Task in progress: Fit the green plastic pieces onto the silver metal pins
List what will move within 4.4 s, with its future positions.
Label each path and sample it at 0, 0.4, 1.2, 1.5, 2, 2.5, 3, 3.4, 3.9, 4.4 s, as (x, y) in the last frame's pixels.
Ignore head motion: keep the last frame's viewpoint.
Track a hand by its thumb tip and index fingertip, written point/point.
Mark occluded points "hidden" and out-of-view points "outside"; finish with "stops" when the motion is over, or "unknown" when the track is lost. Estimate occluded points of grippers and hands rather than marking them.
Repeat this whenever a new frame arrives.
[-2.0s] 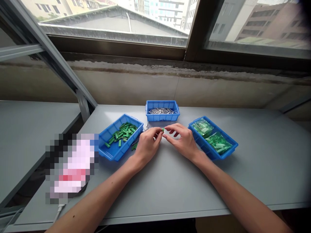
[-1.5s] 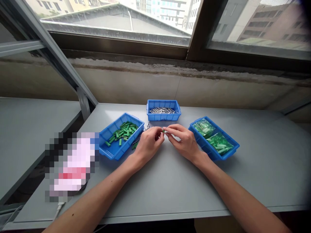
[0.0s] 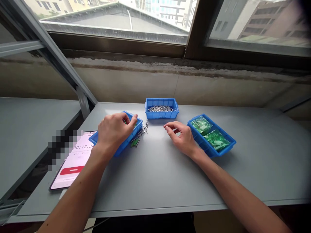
green plastic piece: hidden hidden (161, 127) (165, 130) (164, 131) (163, 130) (163, 130) (162, 130) (164, 128) (155, 124)
left hand: (137, 117)/(128, 126) (156, 129)/(145, 143) (154, 127)/(156, 130) (162, 133)/(163, 129) (161, 132)/(163, 131) (161, 133)/(161, 132) (161, 133)/(162, 131) (161, 133)/(161, 131) (161, 132)/(161, 129) (152, 127)/(150, 128)
right hand: (168, 129)/(164, 129) (143, 145)/(135, 146) (164, 131)/(159, 128) (166, 131)/(165, 128) (164, 132)/(162, 128) (164, 133)/(163, 130) (164, 133)/(163, 130) (165, 133)/(164, 130) (167, 131)/(167, 131) (169, 130)/(166, 130)

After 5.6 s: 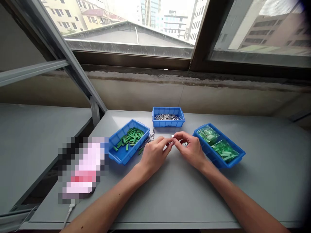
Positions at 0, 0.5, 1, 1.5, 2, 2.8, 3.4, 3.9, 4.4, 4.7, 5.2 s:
silver metal pin: hidden hidden hidden hidden hidden (169, 133) (172, 141) (170, 138) (172, 133) stops
left hand: (173, 144)/(173, 143) (170, 143)/(169, 144) (168, 139)/(168, 140) (166, 137)/(164, 141) (175, 157)/(167, 167) (176, 154)/(170, 162) (171, 143)/(172, 142) (169, 136)/(167, 137) (168, 134)/(168, 135) (168, 133)/(167, 135) (167, 133)/(166, 141)
right hand: (174, 139)/(173, 138) (173, 142)/(171, 140) (177, 140)/(174, 137) (178, 136)/(176, 136) (159, 136)/(154, 132) (172, 139)/(168, 134) (174, 143)/(170, 142) (173, 142)/(170, 142) (180, 134)/(177, 137) (182, 134)/(177, 133) (182, 134)/(179, 136)

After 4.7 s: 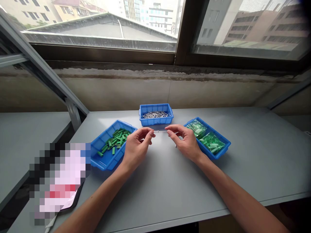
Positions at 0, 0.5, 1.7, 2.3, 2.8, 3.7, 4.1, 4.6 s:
silver metal pin: hidden hidden (152, 136) (162, 134) (159, 131) (163, 132) (161, 135) (161, 132)
left hand: (155, 132)/(155, 134) (153, 132)/(154, 140) (138, 132)/(143, 142) (161, 140)/(163, 138) (162, 140)/(162, 143) (163, 142)/(164, 143) (160, 138)/(159, 140) (156, 135)/(157, 138)
right hand: (169, 131)/(165, 130) (169, 131)/(167, 134) (156, 137)/(155, 139) (162, 135)/(161, 135) (167, 134)/(162, 124) (163, 137)/(160, 138) (167, 136)/(162, 136) (171, 130)/(166, 129)

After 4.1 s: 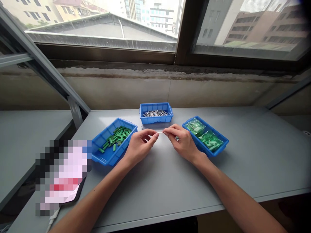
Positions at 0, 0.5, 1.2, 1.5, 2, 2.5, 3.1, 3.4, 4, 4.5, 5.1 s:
silver metal pin: hidden hidden hidden hidden (155, 131) (157, 130) (161, 138) (165, 130) (159, 138) (160, 130) (161, 130)
left hand: (160, 135)/(158, 137) (156, 133)/(157, 135) (140, 125)/(138, 142) (133, 125)/(133, 142) (140, 130)/(142, 144) (159, 136)/(159, 134) (165, 138)/(165, 143) (160, 134)/(163, 137) (160, 133)/(161, 136) (159, 133)/(157, 134) (157, 132)/(157, 133)
right hand: (167, 134)/(161, 134) (170, 128)/(166, 126) (161, 120)/(157, 115) (140, 150)/(139, 148) (162, 133)/(160, 135) (160, 135)/(158, 138) (163, 145)/(158, 130) (165, 138)/(163, 123) (160, 146)/(156, 129) (166, 133)/(164, 132) (167, 131)/(165, 133)

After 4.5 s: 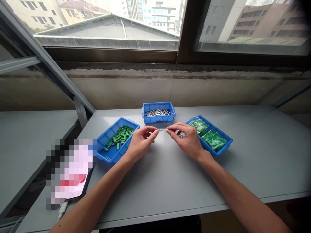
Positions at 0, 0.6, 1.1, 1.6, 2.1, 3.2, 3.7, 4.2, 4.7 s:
silver metal pin: (162, 129) (163, 129) (163, 115) hidden hidden hidden hidden hidden hidden
green plastic piece: (131, 152) (131, 152) (131, 152) (131, 152) (139, 151) (160, 137) (159, 138) (159, 138) (160, 135)
left hand: (161, 132)/(159, 133) (159, 131)/(159, 132) (159, 132)/(159, 135) (125, 125)/(122, 138) (134, 128)/(132, 142) (160, 140)/(165, 137) (160, 140)/(165, 137) (160, 140)/(165, 138) (162, 139)/(163, 134)
right hand: (168, 132)/(166, 131) (169, 131)/(167, 132) (168, 115)/(166, 115) (146, 144)/(142, 141) (139, 152)/(140, 152) (165, 140)/(163, 137) (165, 140)/(164, 139) (166, 140)/(164, 138) (168, 137)/(167, 136)

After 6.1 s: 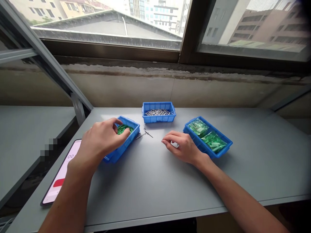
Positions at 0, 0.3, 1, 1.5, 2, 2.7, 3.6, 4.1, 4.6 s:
silver metal pin: (149, 135) (152, 133) (160, 130) (158, 132) (156, 134) (160, 133) (161, 129) (161, 129) hidden
left hand: (128, 130)/(123, 128) (151, 134)/(145, 146) (159, 139)/(159, 137) (159, 134)/(160, 132) (157, 129)/(157, 130) (156, 130)/(157, 132) (158, 131)/(160, 132) (158, 130)/(158, 134) (176, 165)/(159, 168)
right hand: (165, 143)/(163, 145) (158, 140)/(156, 140) (163, 130)/(162, 134) (159, 136)/(157, 132) (159, 140)/(156, 141) (160, 139)/(159, 142) (166, 132)/(165, 131) (168, 129)/(167, 130) (155, 120)/(152, 118)

